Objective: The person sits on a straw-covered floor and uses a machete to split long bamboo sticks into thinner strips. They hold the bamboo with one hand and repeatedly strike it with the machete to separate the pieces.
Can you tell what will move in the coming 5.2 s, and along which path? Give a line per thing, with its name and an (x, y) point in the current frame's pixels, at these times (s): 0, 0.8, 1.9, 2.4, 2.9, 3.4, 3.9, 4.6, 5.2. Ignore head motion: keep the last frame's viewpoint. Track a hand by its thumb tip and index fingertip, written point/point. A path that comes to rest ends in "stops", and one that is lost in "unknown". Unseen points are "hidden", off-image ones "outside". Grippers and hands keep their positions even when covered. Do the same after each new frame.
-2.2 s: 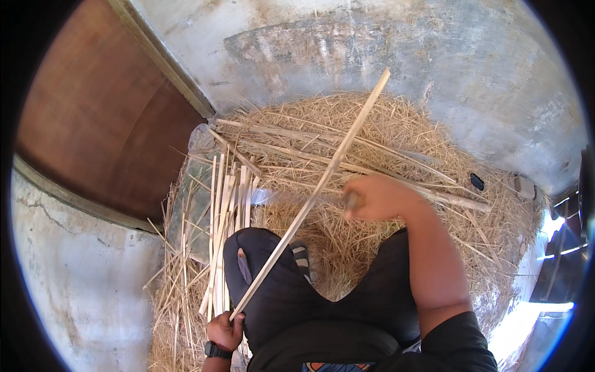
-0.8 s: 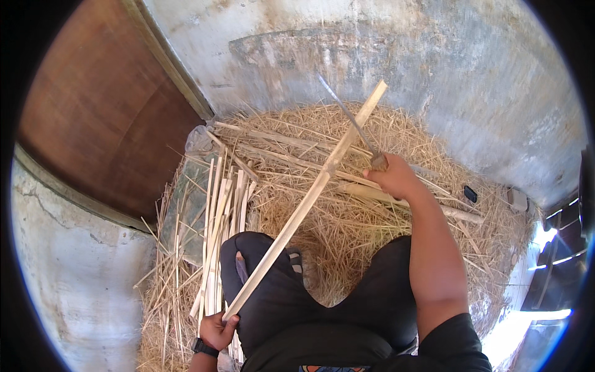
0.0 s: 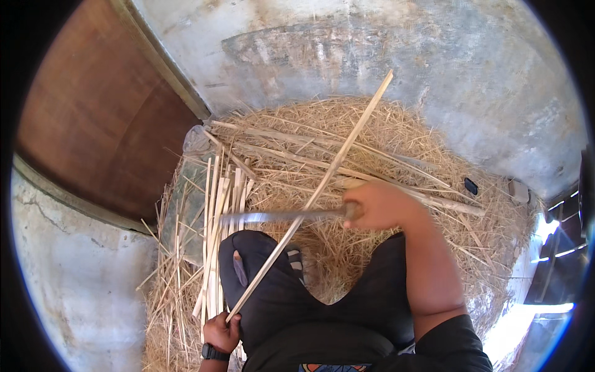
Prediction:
long bamboo strip: (316, 194) (308, 191) (310, 191) (306, 187) (296, 187) (300, 183) (298, 182) stops
machete with wooden handle: (290, 216) (339, 137) (338, 128) (345, 117) (319, 150) (304, 159) (285, 185) (320, 133) (335, 131)
right hand: (352, 216)/(353, 201) (355, 183)/(362, 173) (360, 180)/(366, 172) (362, 174)/(367, 164) (349, 186)/(352, 177) (351, 188)/(360, 177) (340, 205)/(348, 190) (361, 179)/(370, 168) (359, 177)/(370, 171)

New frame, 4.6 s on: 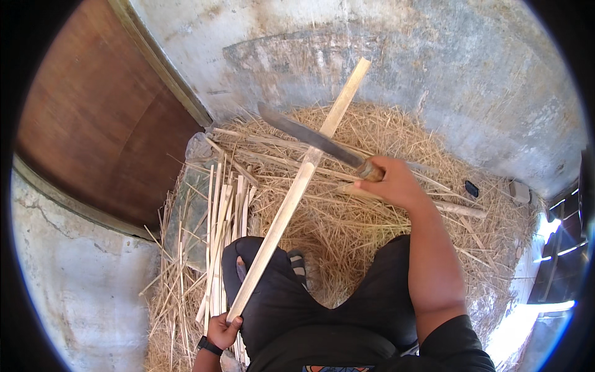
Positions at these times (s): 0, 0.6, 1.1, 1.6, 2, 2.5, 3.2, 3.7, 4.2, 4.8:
machete with wooden handle: (319, 141) (333, 139) (317, 150) (338, 131) (344, 129) (313, 164) (345, 132) (297, 187) (273, 228) (274, 199)
right hand: (360, 186)/(369, 174) (358, 184)/(368, 177) (360, 186)/(370, 179) (362, 182)/(370, 177) (365, 181)/(376, 176) (361, 197)/(373, 189) (366, 181)/(375, 174) (352, 205)/(360, 193) (328, 231)/(332, 217) (334, 221)/(335, 206)

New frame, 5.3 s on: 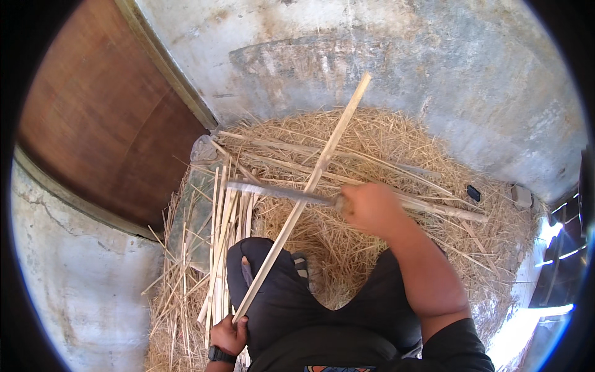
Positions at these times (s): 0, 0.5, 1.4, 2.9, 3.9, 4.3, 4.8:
machete with wooden handle: (286, 193) (298, 161) (266, 258) (303, 168) (290, 197) (268, 259) (281, 195)
right hand: (346, 212)/(349, 204) (347, 195)/(347, 186) (322, 228)/(321, 221) (348, 204)/(350, 194) (347, 208)/(345, 201) (323, 237)/(321, 231) (340, 211)/(337, 202)

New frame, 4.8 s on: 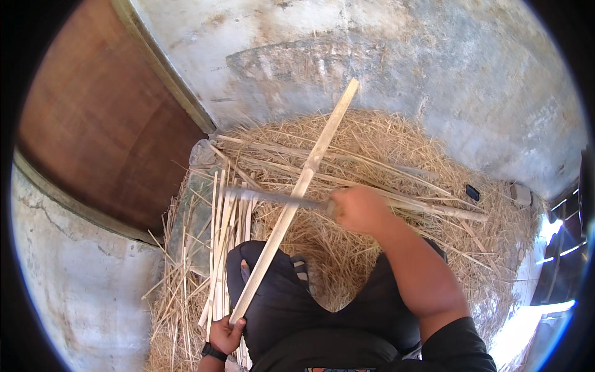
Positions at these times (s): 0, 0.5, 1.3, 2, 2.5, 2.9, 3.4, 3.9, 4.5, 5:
long bamboo strip: (296, 199) (308, 206) (308, 201) (309, 205) (312, 203) (313, 197) (322, 206) (322, 199) (323, 195) (319, 199)
machete with wooden handle: (281, 198) (318, 153) (297, 203) (323, 148) (338, 137) (295, 219) (302, 202) (314, 181) (329, 158) (331, 154)
right hand: (340, 214)/(337, 205) (360, 194)/(361, 185) (352, 216)/(355, 204) (359, 192)/(364, 182) (368, 188)/(374, 178) (353, 227)/(355, 214) (355, 215)/(361, 202) (365, 204)/(367, 191) (378, 194)/(379, 185) (377, 190)/(380, 181)

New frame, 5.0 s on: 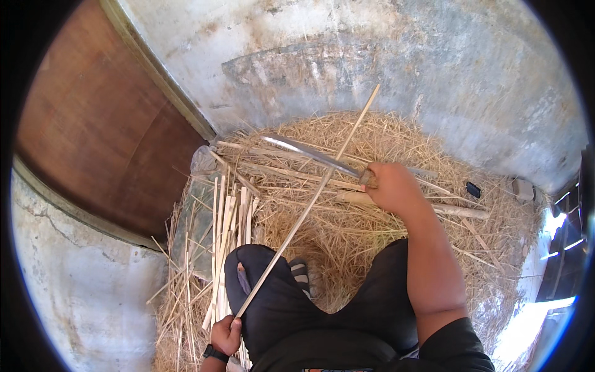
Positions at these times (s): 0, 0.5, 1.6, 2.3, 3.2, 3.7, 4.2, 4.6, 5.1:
machete with wooden handle: (320, 157) (311, 161) (308, 175) (292, 201) (291, 209) (309, 172) (322, 152) (281, 229) (267, 259)
right hand: (367, 191)/(370, 182) (356, 194)/(360, 187) (362, 200)/(365, 191) (353, 206)/(355, 198) (350, 219)/(351, 208) (359, 198)/(362, 190) (361, 191)/(364, 183) (340, 223)/(340, 210) (331, 237)/(327, 229)

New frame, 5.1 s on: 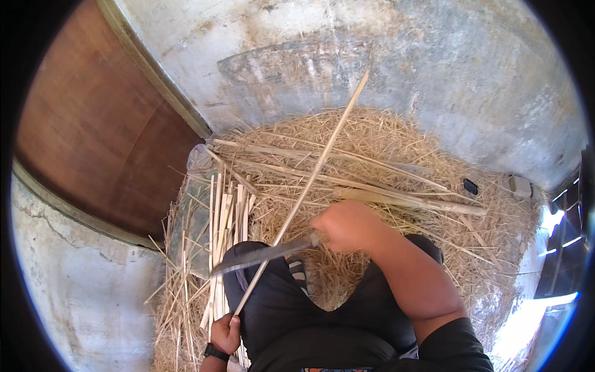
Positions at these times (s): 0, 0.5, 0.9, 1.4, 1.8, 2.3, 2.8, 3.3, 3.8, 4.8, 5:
long bamboo strip: (305, 193) (302, 193) (308, 195) (306, 198) (301, 196) (301, 196) (298, 194) (304, 187) (298, 173) (289, 162) (300, 166)
machete with wooden handle: (266, 255) (274, 213) (325, 133) (311, 154) (267, 252) (271, 245) (286, 177) (326, 139) (328, 119) (337, 108) (278, 172)
left hand: (238, 317)/(236, 326) (236, 315)/(236, 326) (237, 315)/(236, 324) (237, 315)/(235, 325) (231, 313)/(235, 329) (231, 312)/(235, 329) (232, 313)/(236, 329) (231, 314)/(236, 328) (233, 309)/(242, 325) (200, 301)/(203, 315) (212, 301)/(214, 317)
right hand: (330, 233)/(327, 225) (337, 217)/(334, 209) (357, 183)/(358, 176) (354, 193)/(355, 185) (329, 236)/(326, 225) (333, 234)/(329, 225) (333, 211)/(338, 200) (352, 184)/(355, 175) (360, 174)/(361, 166) (367, 168)/(367, 158) (345, 185)/(347, 177)

